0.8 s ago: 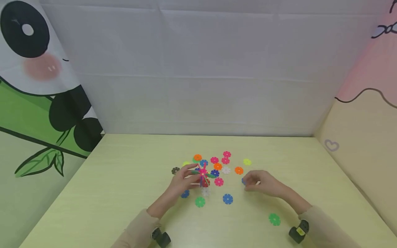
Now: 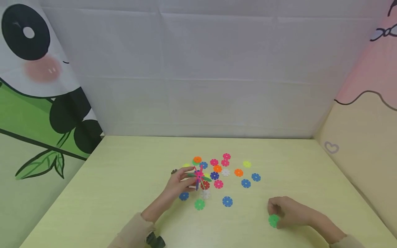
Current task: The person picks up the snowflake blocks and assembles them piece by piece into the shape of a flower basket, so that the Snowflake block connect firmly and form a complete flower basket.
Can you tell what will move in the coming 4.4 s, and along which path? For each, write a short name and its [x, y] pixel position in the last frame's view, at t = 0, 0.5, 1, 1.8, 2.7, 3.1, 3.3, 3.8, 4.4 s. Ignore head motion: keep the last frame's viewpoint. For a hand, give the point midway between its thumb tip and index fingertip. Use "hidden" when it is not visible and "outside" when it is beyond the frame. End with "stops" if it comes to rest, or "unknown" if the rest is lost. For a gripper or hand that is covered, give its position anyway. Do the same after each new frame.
multicolored snowflake block assembly: [199, 176] [206, 177] [205, 180] [207, 182] [207, 180] [207, 179] [206, 179] [206, 178] [195, 177]
green snowflake block: [274, 220] [234, 181] [215, 177] [213, 180] [214, 179] [214, 179] [213, 178] [213, 179] hidden
left hand: [190, 173] [196, 173] [196, 177] [197, 177] [198, 176] [199, 175] [198, 175] [199, 172] [189, 173]
right hand: [267, 219] [229, 181] [209, 178] [209, 180] [210, 179] [209, 178] [208, 178] [207, 178] [242, 172]

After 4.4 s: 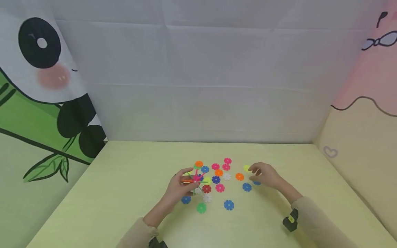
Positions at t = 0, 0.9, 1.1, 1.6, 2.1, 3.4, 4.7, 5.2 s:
multicolored snowflake block assembly: [197, 180] [203, 180] [207, 181] [207, 181] [205, 179] [205, 175] [210, 173] [212, 179]
blue snowflake block: [257, 182] [236, 175] [224, 169] [216, 171] [209, 170] [208, 165] [212, 164] [210, 172]
blue snowflake block: [247, 187] [247, 187] [247, 187] [247, 187] [247, 187] [232, 168] [221, 167] [219, 171]
left hand: [191, 176] [198, 174] [202, 174] [205, 175] [203, 173] [201, 170] [205, 169] [210, 174]
right hand: [242, 175] [230, 174] [217, 168] [208, 170] [205, 170] [225, 169] [213, 169] [216, 171]

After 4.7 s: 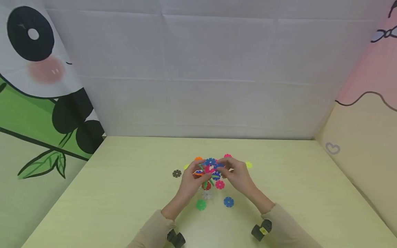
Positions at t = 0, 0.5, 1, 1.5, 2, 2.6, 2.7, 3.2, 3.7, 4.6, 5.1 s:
multicolored snowflake block assembly: [208, 171] [211, 177] [204, 176] [204, 175] [210, 175] [206, 171] [206, 171] [205, 171] [206, 172] [198, 185] [201, 183]
blue snowflake block: [210, 163] [209, 170] [200, 169] [199, 166] [204, 167] [201, 165] [200, 165] [200, 166] [201, 167] [190, 182] [192, 181]
blue snowflake block: [219, 166] [217, 170] [209, 169] [209, 165] [215, 166] [211, 163] [211, 163] [210, 165] [211, 166] [196, 176] [199, 174]
blue snowflake block: [229, 202] [229, 202] [228, 202] [229, 187] [224, 173] [218, 169] [218, 169] [216, 168] [217, 169] [206, 175] [209, 174]
left hand: [203, 167] [209, 171] [198, 171] [198, 167] [202, 168] [204, 165] [203, 165] [201, 165] [201, 166] [199, 178] [201, 176]
right hand: [211, 167] [215, 169] [221, 199] [222, 185] [218, 171] [213, 169] [212, 169] [210, 169] [210, 170] [214, 175] [212, 186]

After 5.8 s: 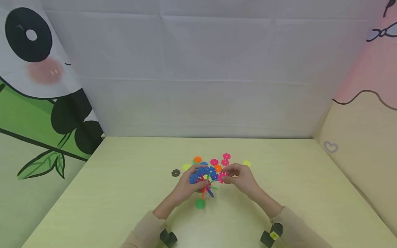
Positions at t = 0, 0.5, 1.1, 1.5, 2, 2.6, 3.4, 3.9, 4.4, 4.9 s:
multicolored snowflake block assembly: [203, 179] [203, 179] [197, 176] [199, 174] [201, 175] [206, 174] [198, 175] [200, 171] [203, 170] [204, 169]
blue snowflake block: [211, 171] [211, 171] [204, 166] [205, 165] [208, 167] [208, 165] [197, 167] [199, 163] stops
pink snowflake block: [222, 178] [221, 177] [214, 174] [213, 171] [214, 173] [216, 165] [206, 167] [207, 161] [211, 160] [210, 159]
yellow snowflake block: [247, 163] [247, 163] [247, 163] [247, 163] [247, 163] [247, 163] [246, 162] [241, 163] [220, 164] [219, 164]
left hand: [203, 173] [203, 173] [196, 169] [197, 167] [200, 169] [202, 168] [194, 170] [196, 166] [199, 164] [199, 164]
right hand: [217, 175] [214, 175] [207, 172] [206, 170] [207, 171] [210, 167] [238, 162] [233, 164] [213, 164] [211, 163]

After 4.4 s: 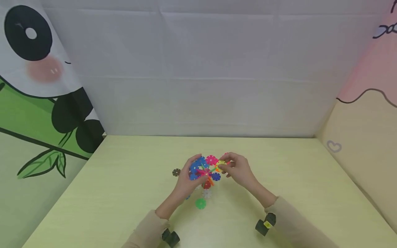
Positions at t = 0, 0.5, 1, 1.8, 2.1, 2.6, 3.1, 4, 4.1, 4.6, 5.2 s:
multicolored snowflake block assembly: [203, 170] [204, 169] [205, 170] [205, 175] [205, 177] [205, 175] [198, 178] [204, 172] stops
blue snowflake block: hidden hidden hidden [202, 190] [202, 192] [203, 189] [194, 193] [200, 186] stops
blue snowflake block: [203, 162] [201, 161] [202, 161] [197, 168] [198, 169] [198, 167] [190, 170] [194, 165] stops
pink snowflake block: [212, 160] [211, 159] [212, 160] [205, 162] [206, 164] [207, 162] [198, 165] [202, 160] stops
yellow snowflake block: [221, 164] [220, 164] [220, 164] [214, 164] [214, 166] [214, 165] [207, 169] [212, 162] [212, 162] [211, 160] [208, 160]
orange snowflake block: hidden hidden hidden hidden hidden hidden [239, 172] [221, 167] [221, 166] [218, 165] [214, 164]
right hand: [214, 164] [212, 163] [212, 163] [210, 164] [209, 166] [210, 163] [233, 170] [215, 165] [214, 165] [212, 165] [208, 165]

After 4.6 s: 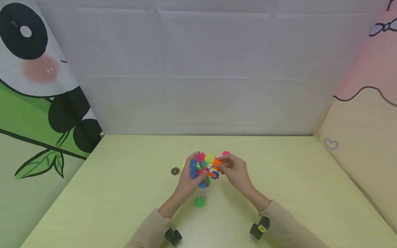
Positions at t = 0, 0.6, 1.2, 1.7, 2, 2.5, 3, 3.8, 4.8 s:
multicolored snowflake block assembly: [203, 170] [202, 170] [208, 180] [203, 180] [202, 180] [204, 178] [204, 176] [208, 178] [206, 180]
blue snowflake block: [202, 185] [201, 186] [218, 194] [211, 193] [210, 193] [212, 190] [214, 187] [220, 187] [218, 188]
pink snowflake block: [200, 157] [199, 158] [199, 173] [192, 173] [191, 172] [192, 171] [193, 169] [197, 178] [193, 176]
yellow snowflake block: [210, 159] [207, 159] [207, 167] [199, 168] [199, 167] [199, 165] [199, 163] [202, 169] [197, 170]
orange snowflake block: [217, 163] [213, 163] [214, 166] [208, 166] [208, 166] [209, 164] [209, 162] [208, 164] [205, 165]
white snowflake block: [225, 169] [225, 169] [225, 169] [225, 169] [225, 169] [225, 166] [221, 165] [216, 165] [213, 168]
left hand: [199, 161] [198, 162] [203, 167] [197, 168] [197, 168] [197, 167] [197, 164] [204, 168] [202, 167]
right hand: [211, 164] [207, 164] [209, 164] [219, 164] [218, 168] [219, 166] [214, 165] [211, 164] [207, 167]

